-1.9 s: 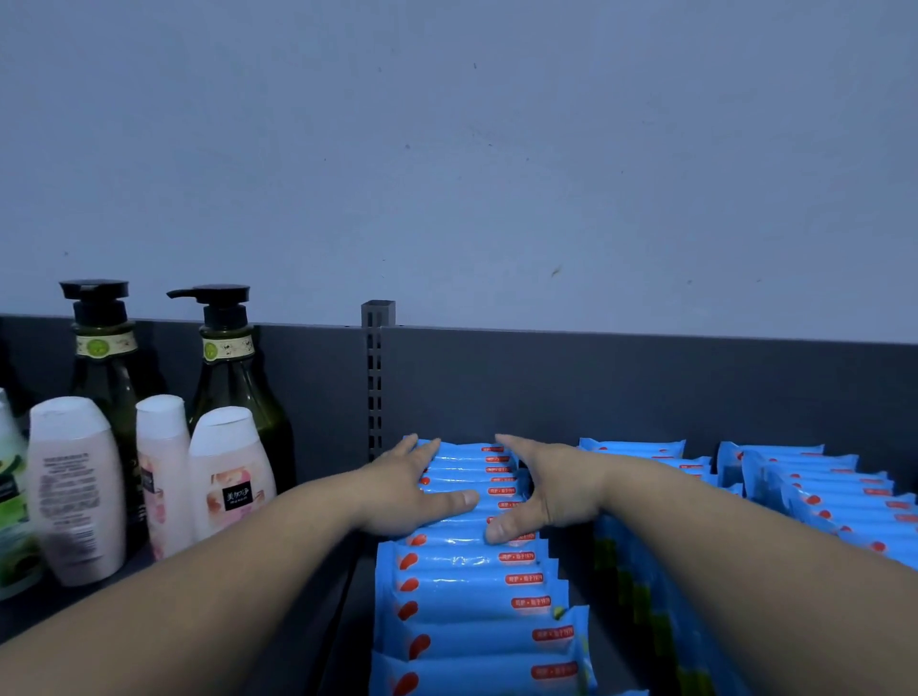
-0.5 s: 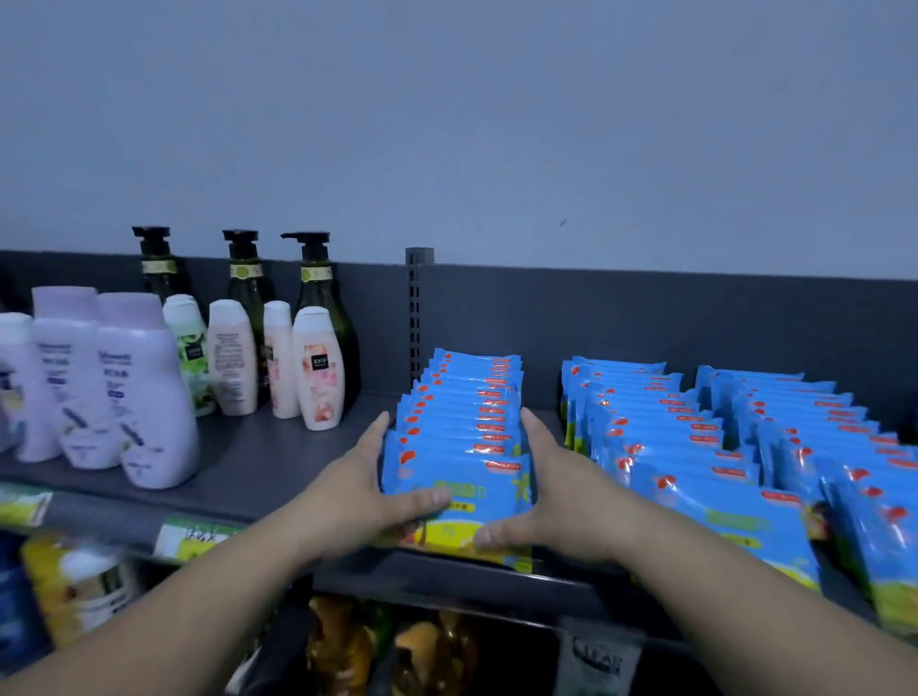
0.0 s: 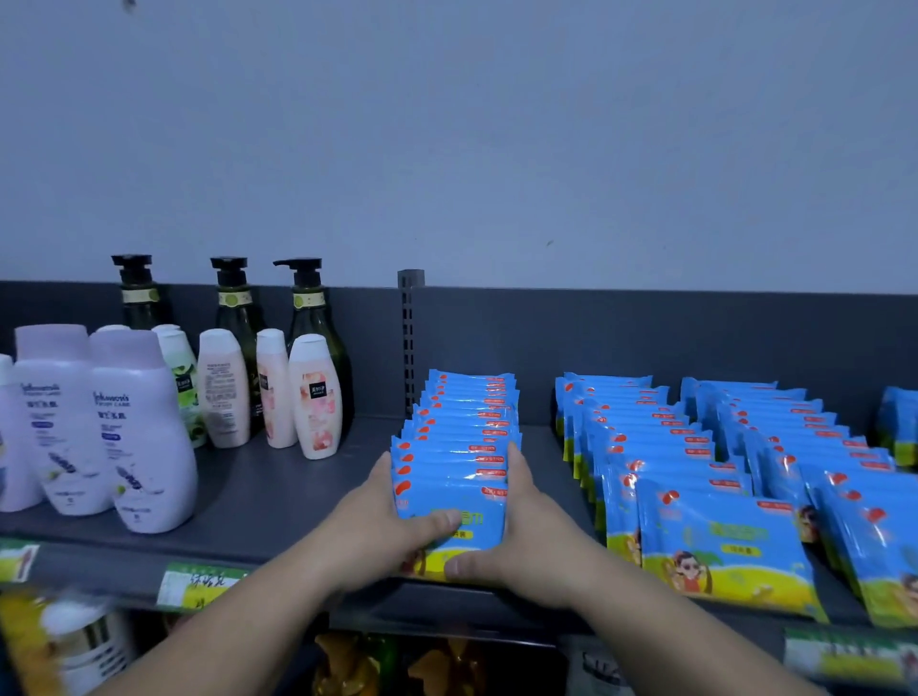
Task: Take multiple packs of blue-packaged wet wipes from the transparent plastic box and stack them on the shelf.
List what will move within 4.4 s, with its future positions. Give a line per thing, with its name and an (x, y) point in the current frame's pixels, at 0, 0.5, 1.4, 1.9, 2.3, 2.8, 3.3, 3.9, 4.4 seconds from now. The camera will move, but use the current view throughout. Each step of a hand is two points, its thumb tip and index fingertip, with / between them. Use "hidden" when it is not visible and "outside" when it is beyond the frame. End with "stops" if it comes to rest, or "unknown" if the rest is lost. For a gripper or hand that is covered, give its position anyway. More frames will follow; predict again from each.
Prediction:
row of blue wet wipe packs: (459, 466) (459, 472) (466, 483) (469, 464) (467, 467) (449, 408) stops
row of blue wet wipe packs: (660, 481) (660, 481) (660, 481) (660, 481) (660, 481) (660, 481) (660, 481) (632, 480) (631, 486)
left hand: (460, 516)/(433, 463) (463, 471)/(423, 438) (427, 383)/(398, 371) (465, 392)/(461, 388) (463, 392)/(454, 378) (482, 393)/(461, 359) (706, 487)/(641, 387) (766, 521)/(631, 418) (749, 495)/(655, 417)
right hand: (439, 571)/(498, 434) (472, 540)/(501, 442) (488, 405)/(520, 377) (465, 400)/(486, 392) (466, 400)/(492, 377) (524, 395)/(539, 365) (734, 548)/(705, 405) (726, 587)/(724, 405) (727, 525)/(698, 385)

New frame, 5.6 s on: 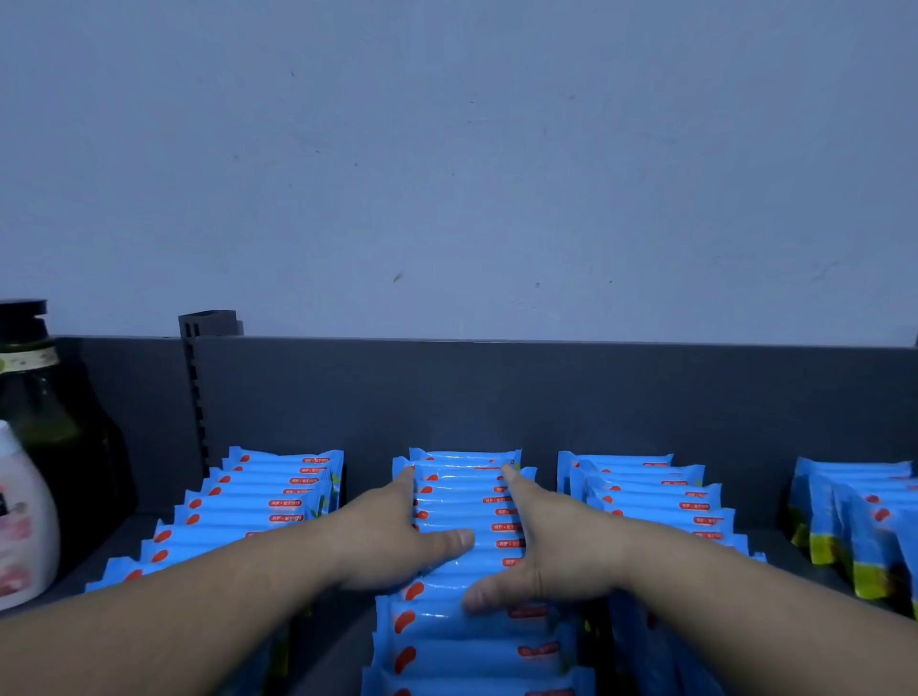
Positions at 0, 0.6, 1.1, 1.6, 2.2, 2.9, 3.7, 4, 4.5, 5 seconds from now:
row of blue wet wipe packs: (466, 567) (466, 552) (467, 567) (464, 579) (469, 646) outside (463, 664) (466, 596) (469, 605) (468, 614)
row of blue wet wipe packs: (667, 517) (667, 517) (667, 517) (667, 517) (667, 517) (667, 517) (667, 517) (667, 517) (667, 517) (695, 635)
left hand: (474, 530)/(440, 477) (476, 494)/(425, 437) (474, 501)/(437, 443) (473, 507)/(444, 460) (472, 579)/(445, 514) outside/(412, 590) (414, 524)/(351, 468) (442, 516)/(406, 526) (453, 491)/(414, 499) (781, 603)/(716, 600)
right hand: (456, 598)/(502, 451) (452, 554)/(497, 448) (462, 551)/(495, 438) (467, 584)/(491, 452) (488, 582)/(501, 514) outside/(542, 590) (497, 549)/(511, 479) (483, 517)/(499, 497) (507, 485)/(534, 457) (811, 596)/(773, 560)

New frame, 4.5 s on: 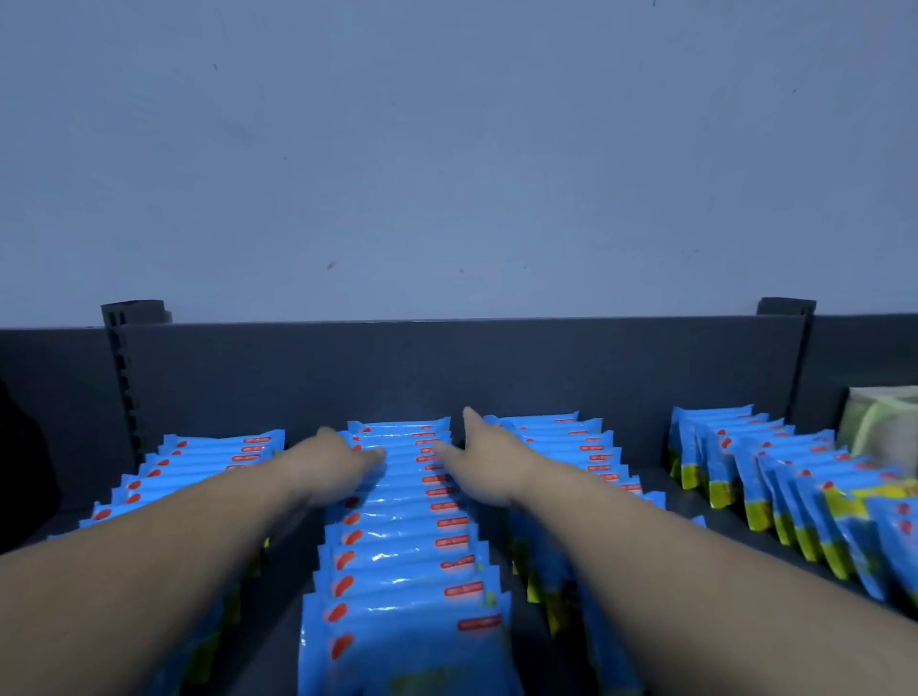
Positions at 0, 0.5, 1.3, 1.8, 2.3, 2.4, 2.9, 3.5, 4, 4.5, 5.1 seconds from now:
row of blue wet wipe packs: (581, 466) (562, 539) (560, 544) (570, 549) (554, 548) (558, 547) (559, 540) (558, 526) (562, 526) (572, 534) (590, 553)
left hand: (388, 448)/(354, 461) (632, 492)/(594, 502) (685, 518)/(653, 513) (696, 539)/(650, 503) (611, 444)/(548, 465) (596, 460)/(573, 477) (586, 449)/(551, 457) (585, 428)/(513, 430) (590, 433)/(524, 431) (561, 427)/(554, 468) (578, 453)/(581, 494)
right hand: (435, 439)/(460, 418) (654, 486)/(634, 469) (723, 664)/(656, 475) (724, 609)/(651, 456) (620, 477)/(613, 443) (620, 477)/(609, 433) (606, 447)/(607, 407) (588, 444)/(597, 398) (585, 445)/(593, 400) (605, 447)/(594, 447) (655, 475)/(632, 494)

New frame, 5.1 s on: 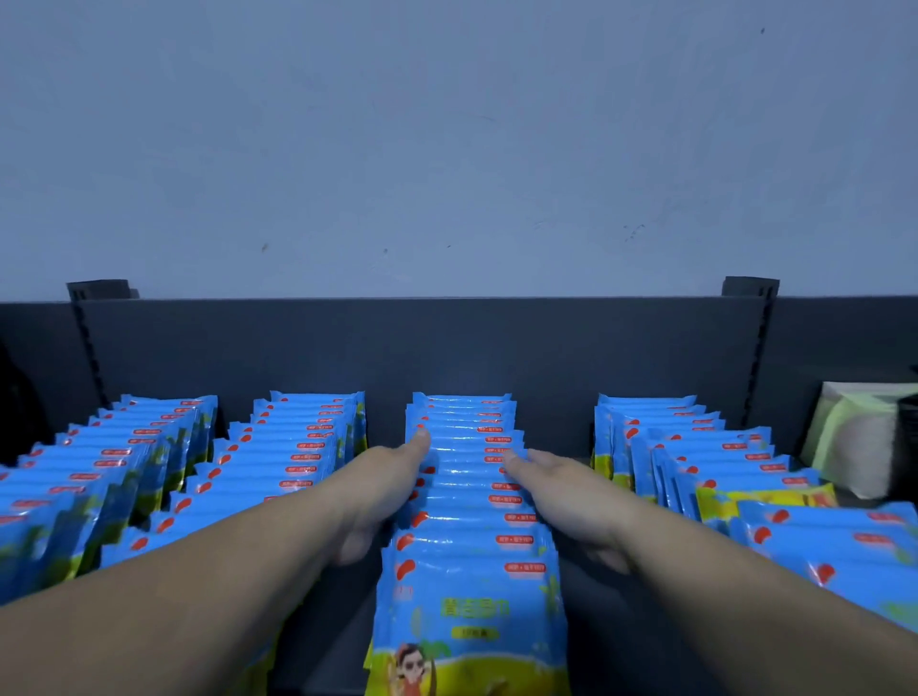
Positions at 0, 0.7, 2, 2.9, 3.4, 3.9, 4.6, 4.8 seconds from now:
row of blue wet wipe packs: (469, 531) (468, 534) (473, 509) (470, 530) (460, 532) (465, 520) stops
row of blue wet wipe packs: (739, 488) (739, 488) (739, 488) (739, 488) (739, 488) (739, 488) (737, 528) (754, 533)
left hand: (427, 429)/(440, 471) (454, 469)/(410, 450) (467, 476)/(453, 441) outside/(415, 483) (480, 647)/(417, 486) (557, 650)/(520, 487) (868, 629)/(728, 466) (860, 645)/(739, 488)
right hand: (499, 457)/(488, 475) (497, 500)/(511, 498) (472, 453)/(473, 428) (500, 673)/(521, 493) (482, 642)/(508, 497) (602, 585)/(625, 485) (914, 650)/(866, 471) (896, 641)/(869, 481)

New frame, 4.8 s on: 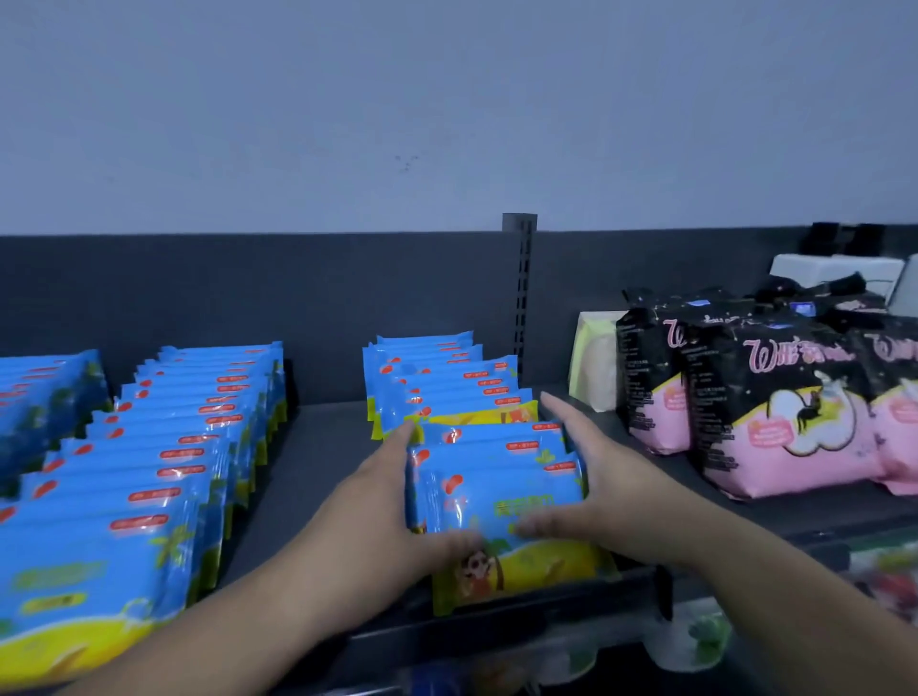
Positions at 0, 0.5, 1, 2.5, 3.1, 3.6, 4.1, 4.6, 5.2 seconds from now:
row of blue wet wipe packs: (480, 452) (481, 456) (481, 456) (485, 455) (473, 452) (464, 452) (457, 444) (452, 435) (446, 428)
blue and yellow wet wipe pack: (478, 418) (478, 418) (446, 424) (483, 429) hidden hidden hidden hidden hidden
left hand: (482, 538)/(429, 410) (438, 452)/(426, 412) (416, 404)/(423, 415) (490, 473)/(438, 394) (507, 511)/(434, 385) (490, 493)/(419, 379) (469, 385)/(447, 369) (460, 381)/(408, 349) (448, 371)/(379, 324)
right hand: (515, 529)/(531, 391) (544, 393)/(534, 408) (444, 424)/(434, 409) (551, 535)/(496, 395) (519, 544)/(508, 386) (485, 474)/(498, 370) (478, 369)/(495, 329) (450, 377)/(467, 322) (451, 351)/(462, 313)

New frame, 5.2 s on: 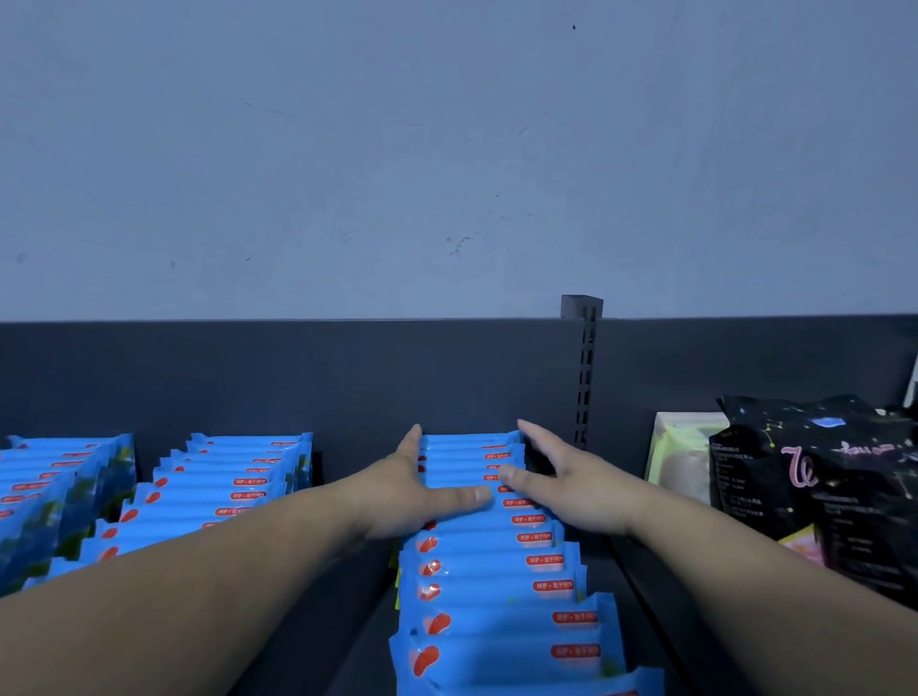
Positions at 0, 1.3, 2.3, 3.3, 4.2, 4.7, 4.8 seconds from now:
row of blue wet wipe packs: (488, 560) (505, 621) (493, 677) (494, 593) (490, 571) (497, 616) (497, 612)
left hand: (491, 497)/(417, 421) (469, 500)/(471, 512) outside/(436, 551) (459, 460)/(415, 465) (480, 430)/(423, 432) (516, 520)/(471, 479) (509, 547)/(469, 493)
right hand: (496, 467)/(512, 412) (500, 568)/(494, 530) outside/(554, 595) (507, 528)/(517, 448) (485, 490)/(510, 433) (523, 615)/(494, 481) (504, 607)/(517, 481)

